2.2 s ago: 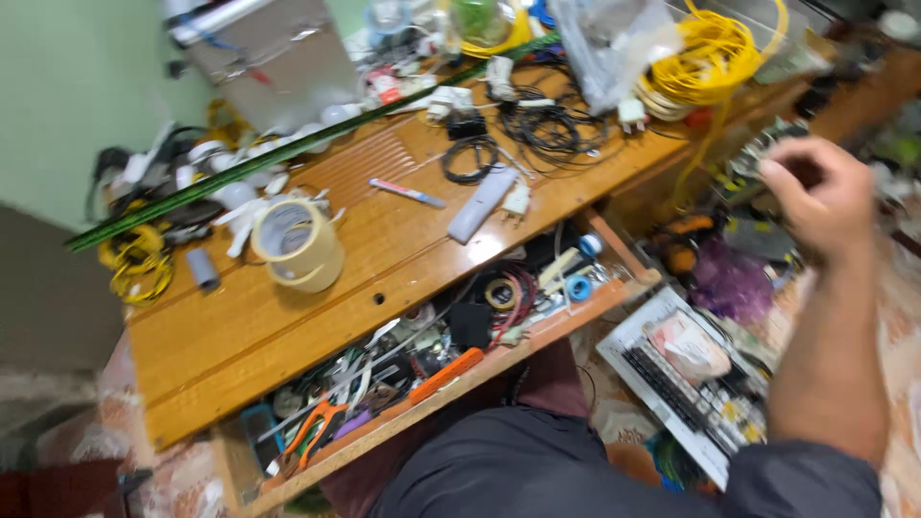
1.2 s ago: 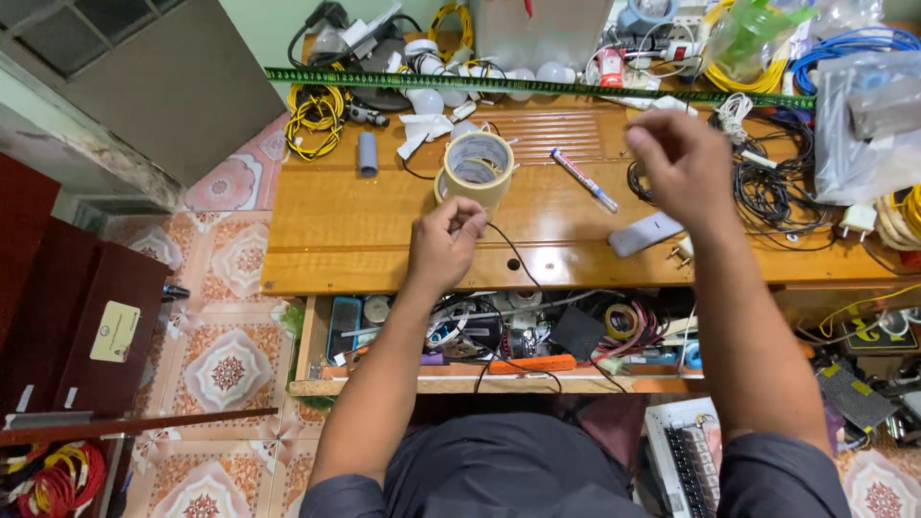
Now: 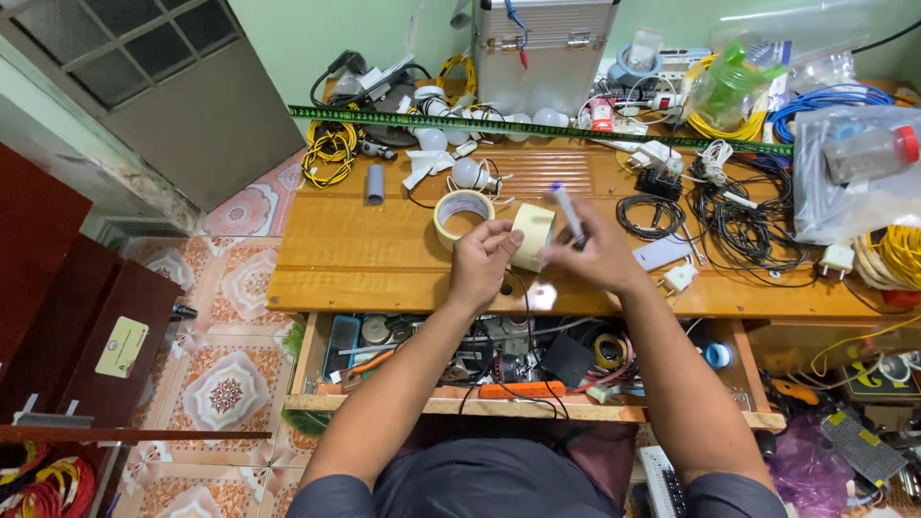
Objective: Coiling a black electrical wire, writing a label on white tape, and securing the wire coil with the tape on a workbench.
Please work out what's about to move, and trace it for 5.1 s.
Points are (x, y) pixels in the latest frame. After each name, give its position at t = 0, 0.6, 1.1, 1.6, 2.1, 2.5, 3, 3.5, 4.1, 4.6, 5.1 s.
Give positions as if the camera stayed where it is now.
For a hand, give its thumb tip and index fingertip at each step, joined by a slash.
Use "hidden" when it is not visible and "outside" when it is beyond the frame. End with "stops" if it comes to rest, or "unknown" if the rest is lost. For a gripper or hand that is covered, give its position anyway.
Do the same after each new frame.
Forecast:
cream masking tape roll: (531, 236) (533, 237) (535, 237) (527, 230) (522, 223) stops
white and blue marker pen: (568, 214) (595, 182) (617, 170) (680, 176) (572, 252) (565, 259) (563, 261) (561, 261) (563, 261) stops
left hand: (521, 231)/(516, 222) (525, 250)/(528, 233) (525, 250)/(528, 237) (528, 254)/(528, 246) (522, 246)/(525, 235) (521, 247)/(524, 232) stops
right hand: (542, 249)/(552, 192) (595, 194)/(581, 193) (612, 182)/(605, 181) (643, 174)/(641, 183) (532, 234)/(542, 227) (530, 239)/(536, 235) (527, 239)/(533, 236) (525, 238)/(530, 236) (526, 240)/(532, 240) (531, 239)/(541, 234) (536, 243)/(541, 238)

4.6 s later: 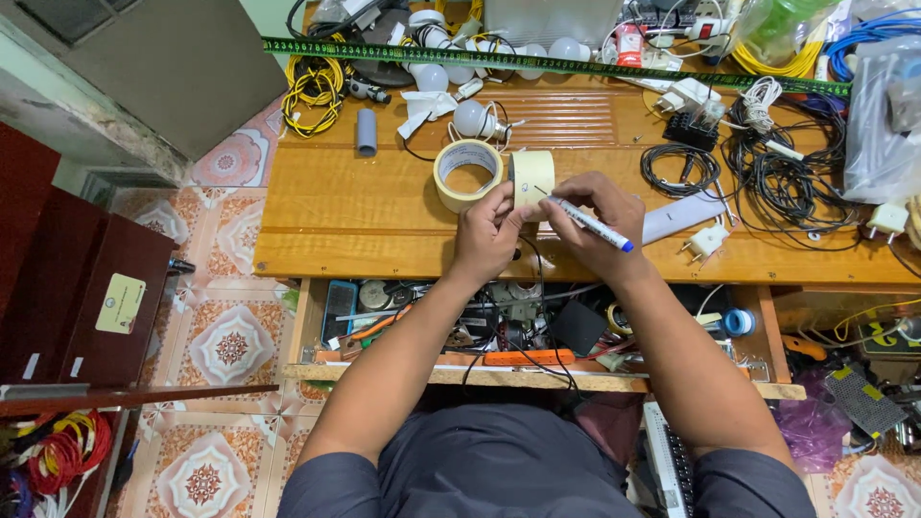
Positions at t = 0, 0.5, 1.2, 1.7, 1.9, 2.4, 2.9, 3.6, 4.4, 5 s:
white and blue marker pen: (590, 223) (584, 223) (589, 225) (593, 223) (590, 221) (596, 222) (641, 197) (675, 160) (597, 209) (634, 190)
clear marker cap: hidden hidden hidden hidden hidden hidden hidden (621, 203) (553, 218) (537, 209)
left hand: (530, 205)/(532, 187) (529, 205)/(530, 184) (529, 206)/(530, 182) (527, 205)/(527, 182) (527, 205)/(527, 181) (528, 206)/(527, 182) (525, 205)/(525, 182) (524, 204)/(515, 174) (547, 220)/(541, 207) (533, 211)/(535, 205)
right hand: (544, 198)/(555, 192) (550, 202)/(555, 197) (552, 200)/(561, 199) (555, 196)/(567, 196) (554, 195)/(567, 195) (557, 195)/(570, 197) (604, 164)/(618, 158) (655, 158)/(640, 148) (579, 199)/(564, 182) (619, 182)/(593, 191)

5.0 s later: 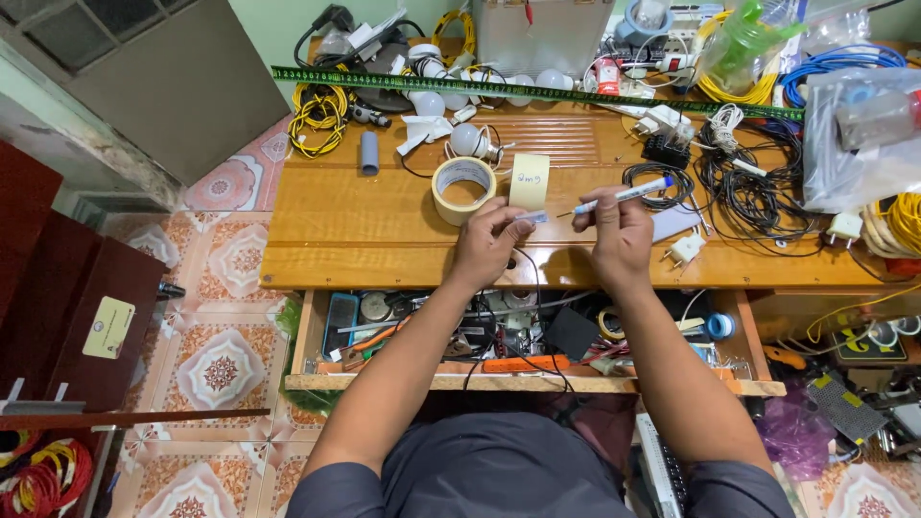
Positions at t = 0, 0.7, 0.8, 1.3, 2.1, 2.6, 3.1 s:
thin black electrical wire: (537, 281) (538, 281) (540, 279) (535, 282) (541, 282) (548, 274) (560, 265)
cream masking tape roll: (528, 183) (528, 183) (528, 183) (528, 183) (536, 186) (553, 192) (553, 192)
white and blue marker pen: (620, 197) (581, 210) (579, 208) (632, 172) (610, 207) stops
clear marker cap: (531, 219) (534, 223) (535, 221) (586, 197) (612, 215) (631, 228) (631, 228)
left hand: (527, 222)/(528, 216) (532, 226)/(532, 220) (530, 223)/(532, 219) (539, 229)/(531, 216) (541, 232)/(535, 217) (541, 231)/(540, 213) (493, 299)/(512, 299)
right hand: (605, 192)/(582, 202) (563, 210)/(559, 207) (561, 209)/(557, 208) (612, 166)/(604, 170) (558, 200)/(549, 191) (553, 227)/(528, 191) (625, 229)/(620, 222)

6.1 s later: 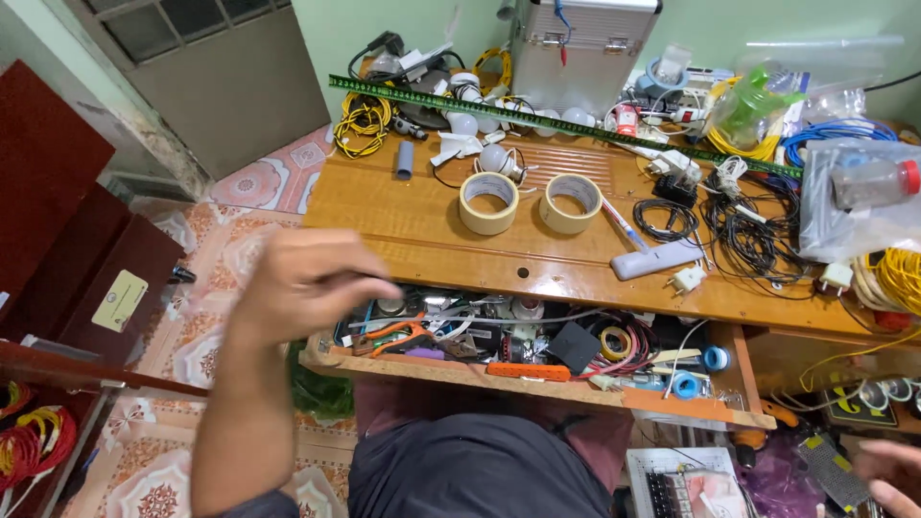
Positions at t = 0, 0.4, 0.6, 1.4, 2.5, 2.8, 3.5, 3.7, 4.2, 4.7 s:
thin black electrical wire: (396, 283) (612, 331) (583, 271) (568, 236) (539, 248) (515, 241) (540, 245) (530, 239) (493, 225) (508, 233)
left hand: (395, 296)/(393, 290) (613, 307)/(598, 296) (555, 281)/(550, 284) (441, 233)/(453, 242) (495, 233)/(507, 253) (464, 219)/(478, 229) (500, 219)/(511, 231) (479, 213)/(492, 223) (431, 215)/(450, 218) (464, 241)/(479, 242)
right hand: (866, 483)/(860, 441) (588, 370)/(584, 289) (673, 275)/(658, 277) (710, 295)/(714, 304) (668, 265)/(667, 259) (728, 300)/(728, 295) (619, 347)/(630, 358) (650, 337)/(633, 350) (671, 305)/(661, 298) (609, 320)/(606, 325)

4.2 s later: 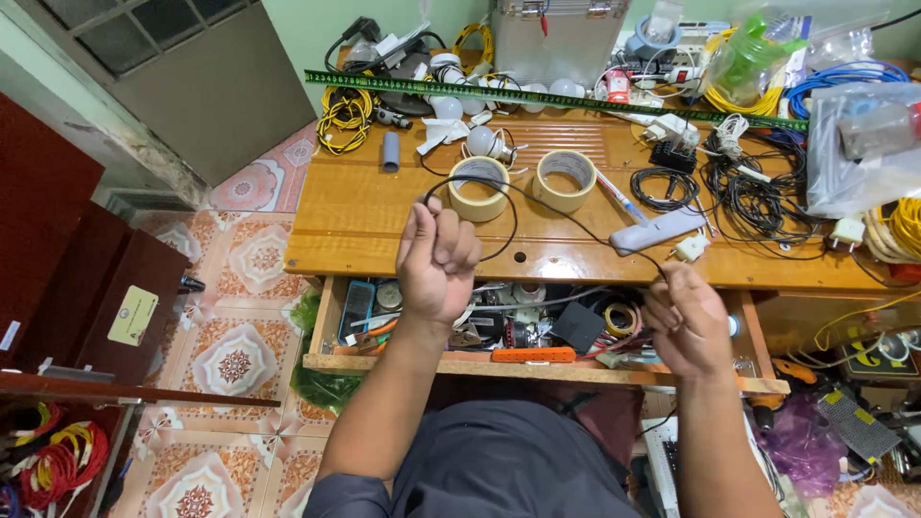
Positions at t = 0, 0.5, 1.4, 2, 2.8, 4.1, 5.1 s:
thin black electrical wire: (482, 210) (499, 217) (537, 280) (547, 258) (556, 260) (502, 234) (480, 235)
left hand: (415, 206)/(435, 208) (451, 231)/(467, 230) (505, 266)/(510, 290) (516, 252)/(545, 254) (521, 258)/(551, 269) (467, 229)/(482, 271) (433, 227)/(466, 191)
right hand: (674, 276)/(663, 270) (612, 297)/(608, 302) (543, 314)/(546, 241) (568, 256)/(560, 242) (552, 250)/(553, 240) (637, 340)/(610, 369) (622, 285)/(642, 292)

